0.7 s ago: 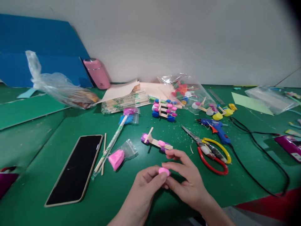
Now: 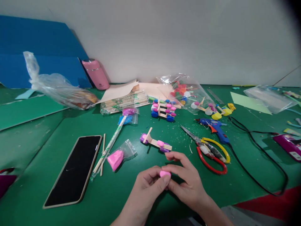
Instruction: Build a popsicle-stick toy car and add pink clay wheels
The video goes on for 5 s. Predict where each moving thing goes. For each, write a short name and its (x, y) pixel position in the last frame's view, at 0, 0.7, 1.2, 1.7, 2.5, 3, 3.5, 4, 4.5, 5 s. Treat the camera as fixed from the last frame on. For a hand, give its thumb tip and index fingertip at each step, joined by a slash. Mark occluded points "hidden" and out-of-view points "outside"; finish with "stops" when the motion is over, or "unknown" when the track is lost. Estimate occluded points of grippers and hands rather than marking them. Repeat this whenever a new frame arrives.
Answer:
small pink clay piece: (165, 175) (171, 181) (167, 177) (167, 175) (165, 182) (166, 183) (168, 180) (170, 180) (169, 180) (170, 184)
left hand: (170, 175)/(172, 179) (177, 180)/(178, 189) (173, 178)/(176, 178) (171, 175)/(175, 169) (170, 186)/(173, 184) (170, 187)/(173, 184) (173, 180)/(174, 188) (172, 176)/(170, 186) (174, 178)/(174, 187) (176, 181)/(177, 192)
right hand: (165, 179)/(161, 171) (170, 183)/(165, 174) (169, 182)/(163, 172) (171, 182)/(165, 172) (175, 197)/(166, 177) (179, 198)/(168, 176) (167, 187)/(163, 171) (168, 194)/(164, 170) (164, 193)/(162, 176) (165, 199)/(161, 181)

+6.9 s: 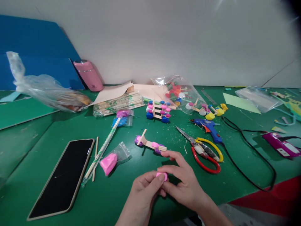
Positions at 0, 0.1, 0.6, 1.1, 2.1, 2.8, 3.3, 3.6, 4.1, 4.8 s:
small pink clay piece: (162, 176) (162, 177) (163, 177) (164, 176) (166, 178) (163, 177) (165, 176) (164, 179) (167, 188) (167, 190)
left hand: (166, 172)/(167, 187) (166, 174)/(168, 186) (162, 172)/(167, 180) (164, 173)/(168, 181) (167, 173)/(171, 188) (167, 175)/(170, 189) (165, 173)/(169, 182) (167, 176)/(171, 183) (171, 188)/(173, 194) (171, 189)/(171, 195)
right hand: (163, 181)/(157, 172) (163, 180)/(157, 173) (161, 183)/(157, 174) (164, 182)/(160, 172) (163, 184)/(158, 172) (163, 182)/(157, 173) (162, 181)/(158, 171) (168, 189)/(160, 169) (166, 206)/(158, 182) (164, 206)/(158, 186)

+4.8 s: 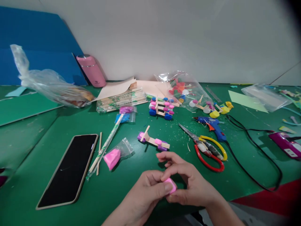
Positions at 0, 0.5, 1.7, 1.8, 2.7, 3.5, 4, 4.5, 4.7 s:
small pink clay piece: (170, 186) (168, 170) (168, 175) (166, 174) (178, 174) (176, 171) (171, 167) (167, 165) (167, 165)
blue hot glue gun: (214, 124) (214, 124) (214, 124) (214, 124) (213, 124) (214, 142) (201, 147) stops
left hand: (175, 185)/(175, 191) (166, 167)/(172, 174) (173, 172)/(174, 178) (172, 171)/(173, 175) (183, 176)/(186, 175) (180, 172)/(182, 176) (173, 168)/(177, 170) (167, 166)/(174, 164) (167, 166)/(174, 163)
right hand: (167, 202)/(161, 182) (167, 177)/(163, 165) (169, 188)/(164, 165) (180, 172)/(177, 156) (216, 133)/(217, 130) (216, 157)/(218, 165) (206, 164)/(208, 170) (202, 166)/(206, 171) (205, 165)/(204, 164)

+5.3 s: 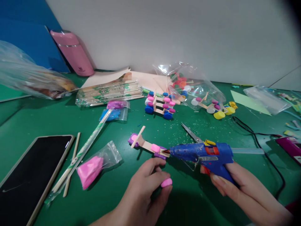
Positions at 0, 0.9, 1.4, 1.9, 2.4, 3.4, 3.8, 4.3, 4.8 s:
blue hot glue gun: (209, 156) (211, 158) (217, 160) (214, 156) (215, 160) (211, 155) (208, 156) (208, 158) (213, 159)
right hand: (212, 180)/(204, 168) (213, 183)/(204, 171) (220, 185)/(219, 185) (215, 181)/(218, 184) (218, 185)/(212, 179) (215, 180)/(218, 186) (212, 178)/(205, 173) (212, 179)/(205, 173) (216, 181)/(211, 178)

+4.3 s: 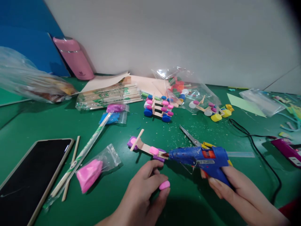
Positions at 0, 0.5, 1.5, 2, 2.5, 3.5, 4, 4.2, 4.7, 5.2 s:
small pink clay piece: (165, 185) (165, 185) (165, 186) (166, 189) (172, 189) (172, 156) (166, 154) stops
blue hot glue gun: (206, 159) (210, 161) (210, 164) (221, 133) (216, 133) stops
left hand: (164, 188)/(172, 187) (164, 187)/(172, 187) (164, 188)/(172, 190) (166, 189)/(173, 192) (178, 184)/(181, 195) (167, 186)/(175, 182) (160, 187)/(169, 173) (160, 186)/(169, 172) stops
right hand: (210, 181)/(203, 175) (213, 183)/(209, 180) (215, 184)/(220, 197) (227, 149)/(221, 142) (215, 154)/(213, 143) (174, 161)/(173, 158) (169, 157)/(167, 153) (168, 158)/(166, 153) (167, 157)/(165, 152) (168, 160)/(166, 149)

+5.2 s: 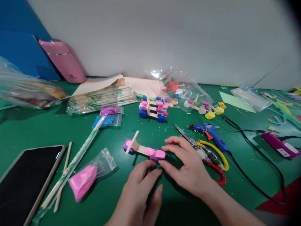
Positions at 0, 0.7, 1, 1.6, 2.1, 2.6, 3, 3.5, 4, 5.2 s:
left hand: (159, 187)/(166, 171) (160, 178)/(166, 153) (159, 176)/(163, 153) (159, 178)/(164, 153) (157, 178)/(163, 154) (156, 177)/(163, 155) (152, 173)/(152, 174) (153, 164)/(152, 156) (153, 163)/(153, 160) (151, 165)/(152, 164)
right hand: (164, 161)/(162, 150) (166, 162)/(164, 149) (164, 164)/(161, 151) (165, 160)/(160, 151) (164, 160)/(161, 149) (170, 164)/(162, 148) (164, 164)/(160, 146) (159, 162)/(156, 148) (164, 168)/(158, 153) (158, 160)/(156, 150)

